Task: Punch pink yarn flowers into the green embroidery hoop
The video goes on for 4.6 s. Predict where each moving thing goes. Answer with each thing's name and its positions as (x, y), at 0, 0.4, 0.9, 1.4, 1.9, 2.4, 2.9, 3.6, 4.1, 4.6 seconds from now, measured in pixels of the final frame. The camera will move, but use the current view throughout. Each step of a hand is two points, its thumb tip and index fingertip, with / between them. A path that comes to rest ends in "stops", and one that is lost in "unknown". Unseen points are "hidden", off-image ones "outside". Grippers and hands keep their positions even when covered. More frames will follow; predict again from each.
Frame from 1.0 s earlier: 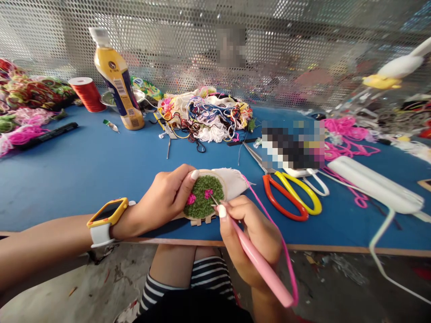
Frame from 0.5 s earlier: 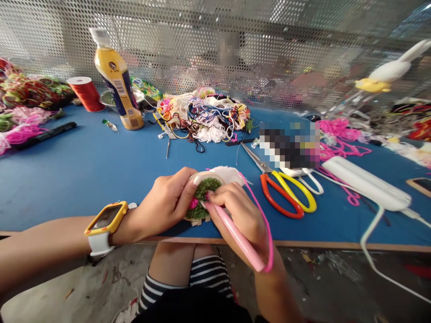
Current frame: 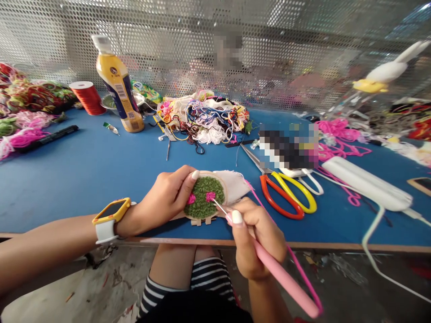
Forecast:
pink punch needle: (275, 267) (264, 269) (256, 270) (253, 265) (275, 238) (273, 238) (231, 256) (246, 247) (238, 245) (267, 265)
right hand: (231, 218)/(234, 234) (228, 224)/(232, 238) (225, 226)/(225, 237) (221, 210)/(222, 231) (225, 213)/(224, 213) (225, 211)/(221, 208) (205, 212)/(203, 220) (212, 213)/(213, 215) (213, 212)/(213, 219) (228, 226)/(229, 228)

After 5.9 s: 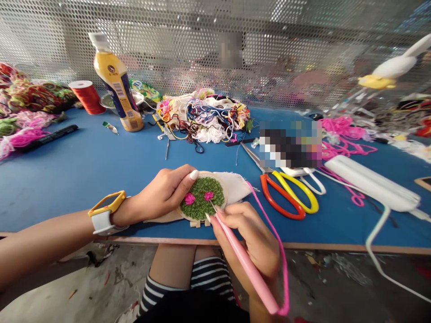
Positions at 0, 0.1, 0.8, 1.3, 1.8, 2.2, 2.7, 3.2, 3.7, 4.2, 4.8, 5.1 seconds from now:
embroidery hoop with green yarn and pink flowers: (203, 198) (203, 199) (203, 198) (204, 203) (204, 203) (208, 211) (204, 200) stops
pink punch needle: (245, 261) (248, 256) (259, 252) (255, 252) (267, 263) (239, 265) (268, 265) (266, 265) (271, 261) (250, 246) (277, 260) (275, 261)
left hand: (196, 176)/(188, 190) (196, 178)/(190, 191) (194, 176)/(192, 187) (197, 182)/(196, 191) (196, 181)/(192, 192) (198, 194)/(200, 200) (195, 177)/(187, 193) (196, 177)/(188, 193) (195, 179)/(191, 192) (195, 177)/(187, 192) stops
right hand: (218, 220)/(215, 224) (216, 219)/(215, 224) (222, 217)/(236, 235) (220, 218)/(227, 234) (229, 219)/(235, 242) (216, 215)/(217, 242) (231, 224)/(233, 237) (222, 226)/(225, 225) (225, 220)/(229, 233) (212, 216)/(213, 220) (227, 221)/(224, 215) (229, 222)/(228, 220)

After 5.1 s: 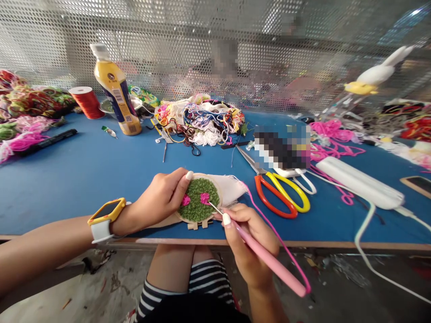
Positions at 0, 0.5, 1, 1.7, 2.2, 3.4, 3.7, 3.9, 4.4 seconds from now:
pink punch needle: (265, 256) (263, 258) (223, 249) (227, 242) (242, 239) (261, 244) (257, 245) (254, 241) (253, 234)
left hand: (190, 177)/(180, 193) (190, 178)/(183, 193) (189, 179)/(180, 195) (186, 183)/(191, 193) (187, 184)/(194, 191) (191, 176)/(184, 192) (191, 176)/(183, 191) (191, 177)/(185, 192) (190, 180)/(186, 194)
right hand: (223, 221)/(222, 219) (222, 222)/(221, 221) (204, 210)/(199, 212) (210, 211)/(207, 217) (218, 215)/(215, 214) (231, 216)/(228, 219) (228, 216)/(228, 220) (225, 215)/(224, 217) (219, 208)/(218, 209)

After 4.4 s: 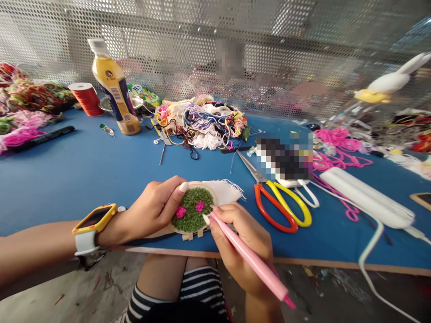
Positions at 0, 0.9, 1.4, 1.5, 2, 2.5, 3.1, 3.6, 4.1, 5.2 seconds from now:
embroidery hoop with green yarn and pink flowers: (193, 209) (194, 211) (193, 209) (194, 209) (193, 211) (192, 210) (194, 217) stops
pink punch needle: (248, 254) (264, 284) (271, 270) (269, 268) (253, 252) (218, 248) (264, 260) (276, 270) (267, 258) (264, 290)
right hand: (213, 220)/(211, 222) (220, 229)/(216, 232) (220, 227)/(225, 231) (219, 225)/(222, 228) (212, 218)/(216, 226) (206, 219)/(204, 216) (230, 226)/(236, 246) (241, 229)/(244, 250) (224, 232)/(220, 233) (226, 244)/(223, 249)

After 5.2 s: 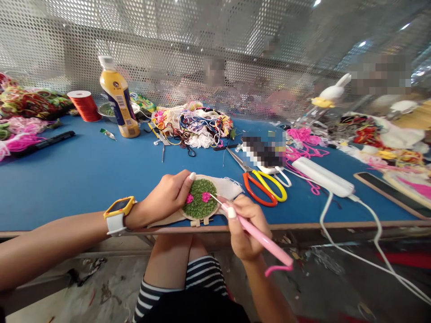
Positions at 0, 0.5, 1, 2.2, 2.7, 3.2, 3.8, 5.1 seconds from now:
pink punch needle: (256, 233) (256, 244) (253, 230) (251, 256) (233, 239) (243, 261) (244, 257) (250, 254)
right hand: (227, 212)/(226, 213) (230, 216)/(227, 215) (224, 209)/(224, 212) (225, 220)/(225, 229) (214, 212)/(212, 215) (219, 221)/(221, 228) (220, 217)/(221, 230) (223, 213)/(223, 230)

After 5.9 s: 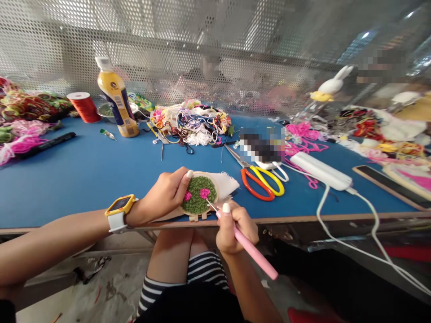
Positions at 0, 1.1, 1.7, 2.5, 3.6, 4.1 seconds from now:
embroidery hoop with green yarn and pink flowers: (199, 195) (200, 195) (199, 193) (198, 195) (199, 192) (199, 172)
pink punch needle: (248, 246) (228, 223) (251, 242) (226, 220) (252, 239) (250, 165)
left hand: (192, 175)/(184, 189) (193, 180)/(192, 189) (192, 174)/(184, 188) (192, 176)/(185, 190) (192, 174)/(184, 188) (191, 157)/(193, 163)
right hand: (225, 208)/(224, 228) (208, 203)/(210, 210) (223, 209)/(227, 219) (206, 192)/(210, 207) (223, 210)/(222, 212) (222, 168)/(232, 150)

